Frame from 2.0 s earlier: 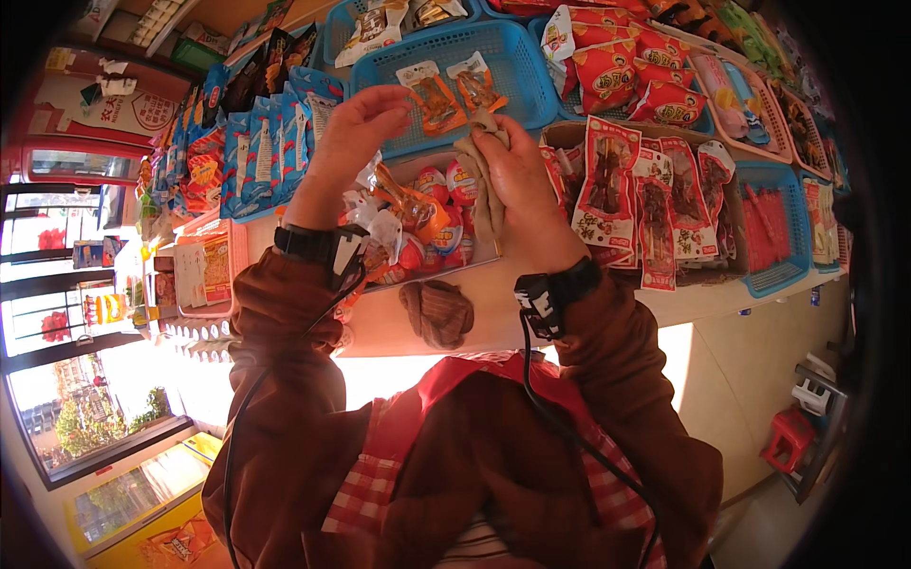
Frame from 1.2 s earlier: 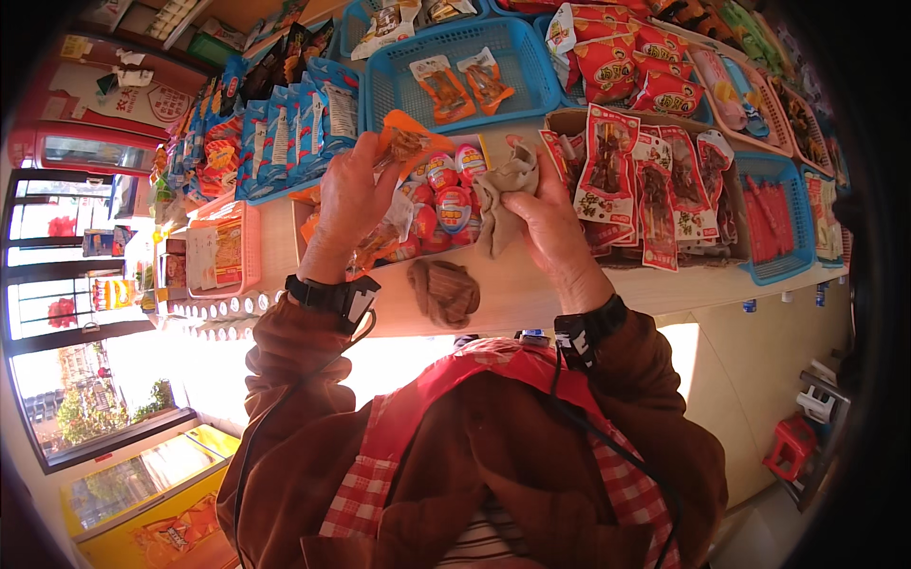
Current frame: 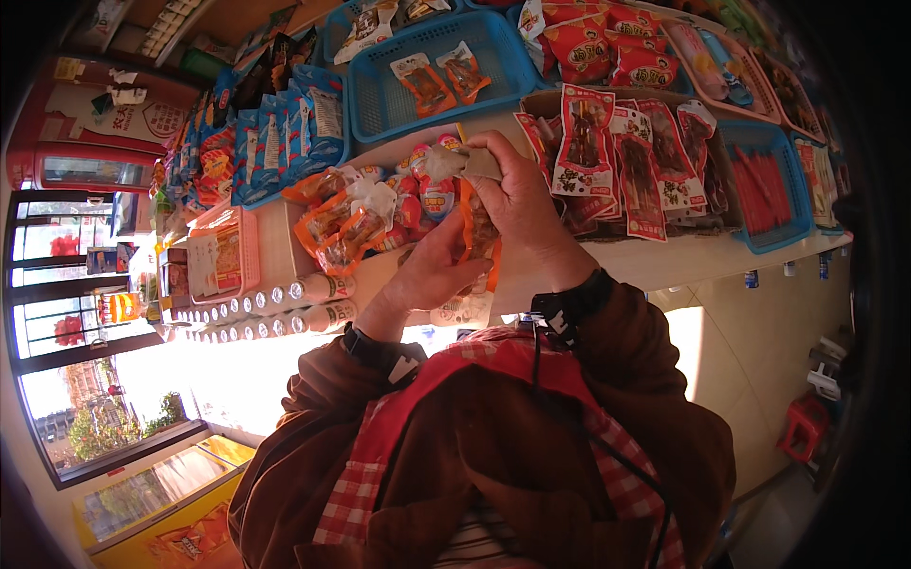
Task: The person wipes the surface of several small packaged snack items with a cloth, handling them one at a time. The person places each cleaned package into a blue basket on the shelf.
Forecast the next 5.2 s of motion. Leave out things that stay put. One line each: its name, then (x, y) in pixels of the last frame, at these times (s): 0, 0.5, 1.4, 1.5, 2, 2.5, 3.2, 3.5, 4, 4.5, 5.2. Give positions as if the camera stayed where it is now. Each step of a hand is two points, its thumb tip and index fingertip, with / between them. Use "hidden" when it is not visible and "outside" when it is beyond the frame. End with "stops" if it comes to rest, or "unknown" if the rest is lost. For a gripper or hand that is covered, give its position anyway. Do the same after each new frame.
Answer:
grey-beige wiping cloth: (458, 162) (440, 208) (445, 202) (451, 191) (438, 219) (514, 145) (509, 142) (450, 237) (476, 189) (475, 174) (472, 207)
orange and white snack packet: (477, 239) (464, 265) (459, 213) (459, 213) (451, 207) (466, 227) (461, 222) (434, 194) (441, 199) (471, 240) (433, 218)
left hand: (485, 269)/(491, 218) (477, 263)/(479, 223) (467, 229)/(467, 199) (467, 239)/(466, 210) (470, 235)/(467, 203) (475, 247)/(473, 209) (450, 223)/(456, 196) (423, 207)/(421, 180) (454, 223)/(441, 180) (470, 250)/(470, 212) (443, 223)/(429, 190)
right hand: (467, 182)/(467, 154) (447, 217)/(441, 183) (472, 211)/(463, 180) (472, 201)/(470, 174) (464, 228)/(453, 201) (503, 145)/(504, 131) (506, 139)/(508, 127) (463, 235)/(450, 212) (481, 202)/(474, 167) (490, 181)/(477, 156) (474, 214)/(471, 191)

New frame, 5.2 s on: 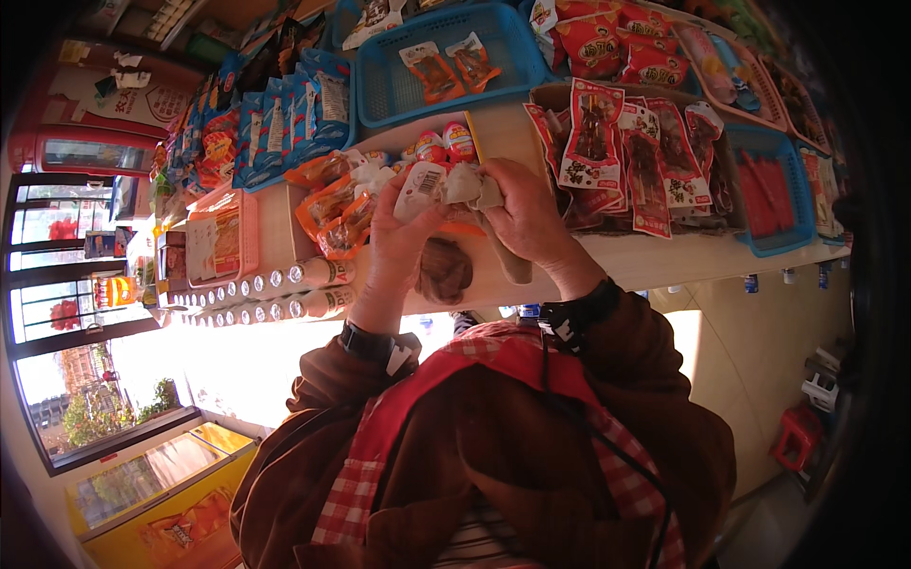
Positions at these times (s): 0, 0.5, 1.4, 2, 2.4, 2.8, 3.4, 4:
grey-beige wiping cloth: (478, 195) (485, 191) (449, 194) (522, 163) (487, 176) (473, 205) (479, 176) (451, 200)
orange and white snack packet: (438, 203) (441, 203) (462, 257) (452, 229) (473, 245) (434, 266) (463, 246) (461, 274)
left hand: (448, 210)/(436, 176) (441, 202)/(447, 186) (474, 233)/(479, 232) (456, 224)/(459, 228) (479, 253)/(480, 246) (426, 214)/(449, 240) (479, 246)/(483, 224) (486, 258)/(488, 242)
right hand: (480, 202)/(479, 178) (478, 184)/(471, 161) (453, 206)/(443, 165) (510, 144)/(499, 129) (474, 172)/(474, 159) (465, 196)/(442, 158) (465, 179)/(468, 169) (447, 203)/(444, 178)

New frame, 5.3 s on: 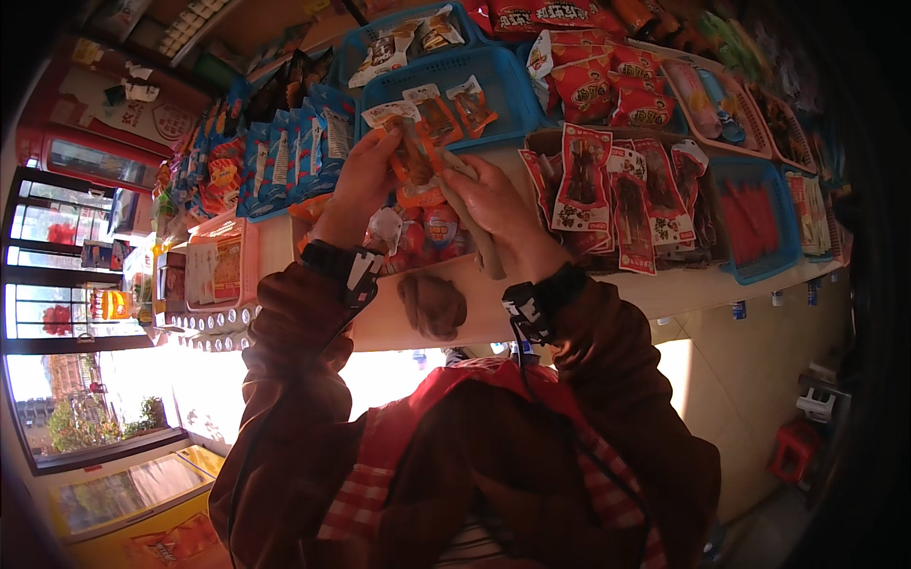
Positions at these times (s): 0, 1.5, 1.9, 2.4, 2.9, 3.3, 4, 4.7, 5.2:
grey-beige wiping cloth: (463, 192) (451, 230) (434, 256) (452, 223) (423, 226) (463, 188) (482, 193) (453, 203) (415, 240)
orange and white snack packet: (408, 154) (452, 117) stops
orange and white snack packet: (373, 242) (338, 235) (360, 241) (392, 242) (398, 265) (388, 261) (375, 272) (407, 256) (417, 259)
left hand: (393, 128)/(404, 128) (369, 207)/(364, 206) (377, 200)/(373, 198) (438, 247)/(429, 220) (435, 243)/(438, 225) (429, 252)/(434, 244) (438, 284)/(428, 243) (448, 279)/(441, 239) (454, 285)/(446, 238)
right hand: (448, 172)/(443, 169) (448, 225)/(438, 189) (423, 252)/(412, 231) (451, 216)/(441, 201) (445, 225)/(415, 205) (464, 192)/(451, 165) (480, 172)/(474, 159) (449, 199)/(441, 178) (432, 248)/(410, 219)

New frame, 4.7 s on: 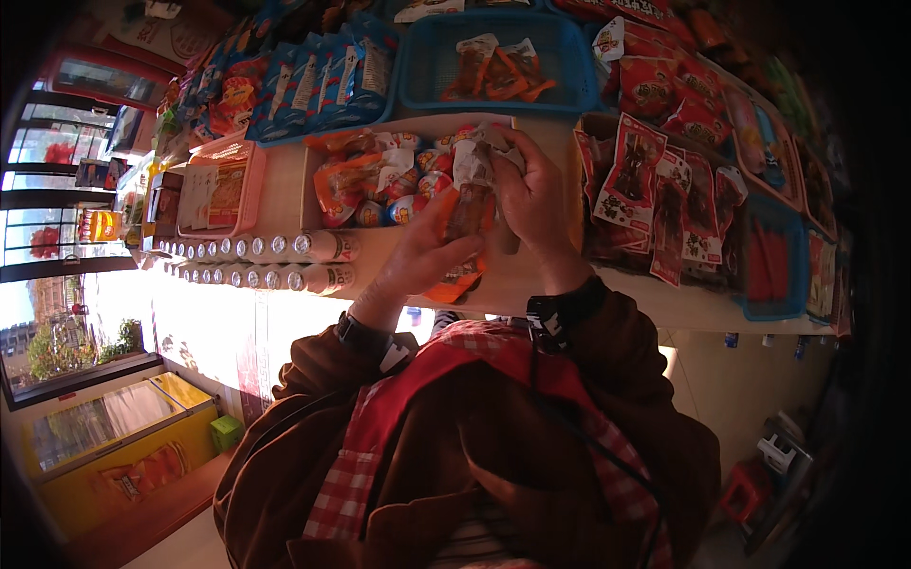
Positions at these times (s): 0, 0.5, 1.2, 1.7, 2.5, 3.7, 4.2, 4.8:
grey-beige wiping cloth: (498, 164) (452, 194) (462, 208) (474, 214) (517, 140) (539, 144) (496, 169) (459, 183)
orange and white snack packet: (467, 216) (463, 224) (465, 243) (467, 250) (449, 196) (463, 200) (465, 212) (473, 220)
left hand: (478, 243)/(477, 198) (480, 249)/(478, 198) (488, 236)/(485, 181) (475, 210)/(481, 191) (448, 188)/(455, 170) (451, 191)/(464, 170) (466, 200)/(476, 186) (492, 231)/(495, 202)
right hand: (495, 159)/(491, 134) (467, 207)/(452, 171) (470, 165)/(465, 155) (475, 158)/(473, 143) (532, 152)/(524, 134) (534, 157)/(542, 139) (494, 196)/(500, 169) (487, 212)/(475, 184)

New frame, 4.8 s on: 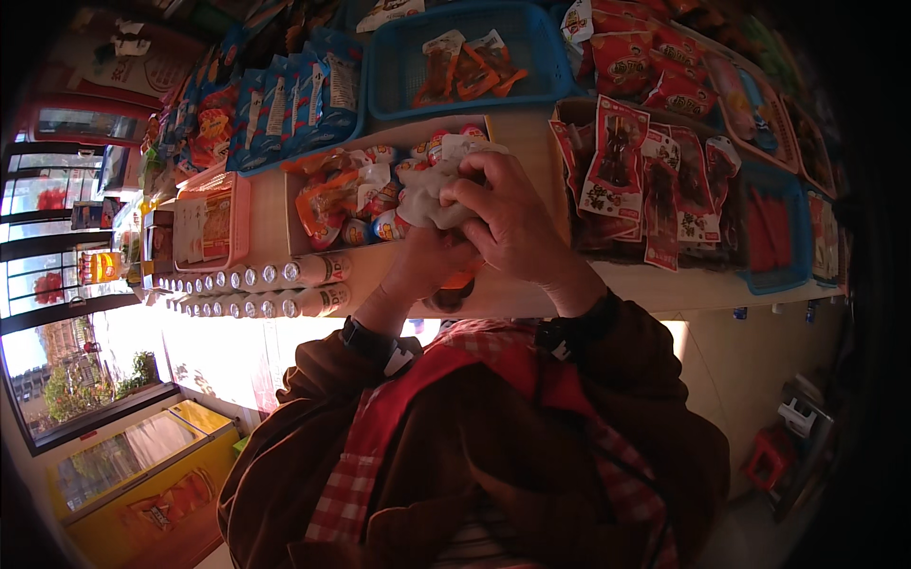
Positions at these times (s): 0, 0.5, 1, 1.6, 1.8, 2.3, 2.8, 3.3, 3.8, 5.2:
grey-beige wiping cloth: (434, 195) (517, 138) (497, 162) (532, 142) (464, 209) (495, 165) (461, 212) (478, 177) (496, 174) (512, 154)
orange and white snack packet: (455, 228) (442, 191) (474, 213) (445, 214) (433, 199) (465, 227) (460, 253) (450, 212) (453, 214) (438, 220)
left hand: (476, 237)/(477, 207) (442, 226)/(439, 170) (451, 226)/(481, 211) (446, 232)/(447, 181) (449, 219)/(434, 170) (474, 266)/(470, 197) (465, 263)/(473, 217) (455, 236)/(445, 177) (453, 234)/(445, 173) (455, 226)/(452, 191)
right hand: (467, 220)/(449, 195) (522, 153)/(522, 130) (486, 177)/(495, 135) (531, 144)/(529, 131) (465, 212)/(462, 178) (486, 170)/(492, 143) (463, 223)/(458, 189) (482, 201)/(489, 167) (490, 169)/(496, 147) (505, 167)/(508, 143)

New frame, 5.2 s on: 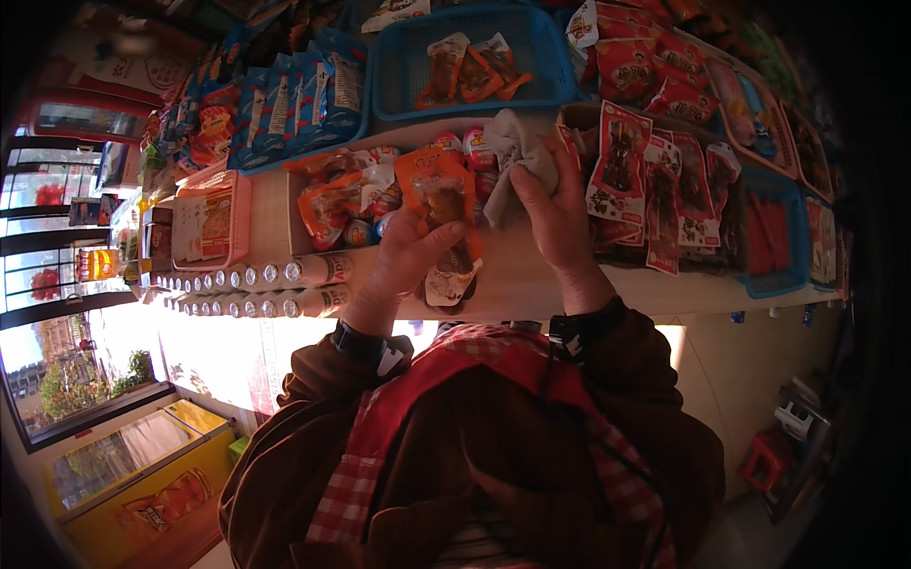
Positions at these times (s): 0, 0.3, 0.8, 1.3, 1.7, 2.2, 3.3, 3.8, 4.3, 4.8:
grey-beige wiping cloth: (518, 156) (472, 214) (518, 163) (489, 175) (504, 179) (522, 171) (526, 161) (522, 123) (502, 125) (501, 163)
orange and white snack packet: (443, 222) (456, 252) (470, 231) (473, 239) (463, 224) (475, 229) (474, 192) (452, 68) stops
left hand: (460, 228)/(457, 193) (487, 265)/(489, 225) (488, 268)/(493, 224) (493, 265)/(498, 232) (480, 252)/(479, 209) (486, 260)/(480, 202) (467, 223)/(479, 188) (440, 86)/(439, 66) (430, 48)/(452, 35) (445, 181)/(450, 151)
right hand: (512, 169)/(514, 146) (463, 216)/(462, 182) (512, 168)/(515, 146) (478, 190)/(484, 155) (499, 194)/(500, 156) (511, 174)/(515, 147) (521, 161)/(529, 136) (516, 120)/(524, 102) (497, 124)/(505, 107) (497, 156)/(503, 137)

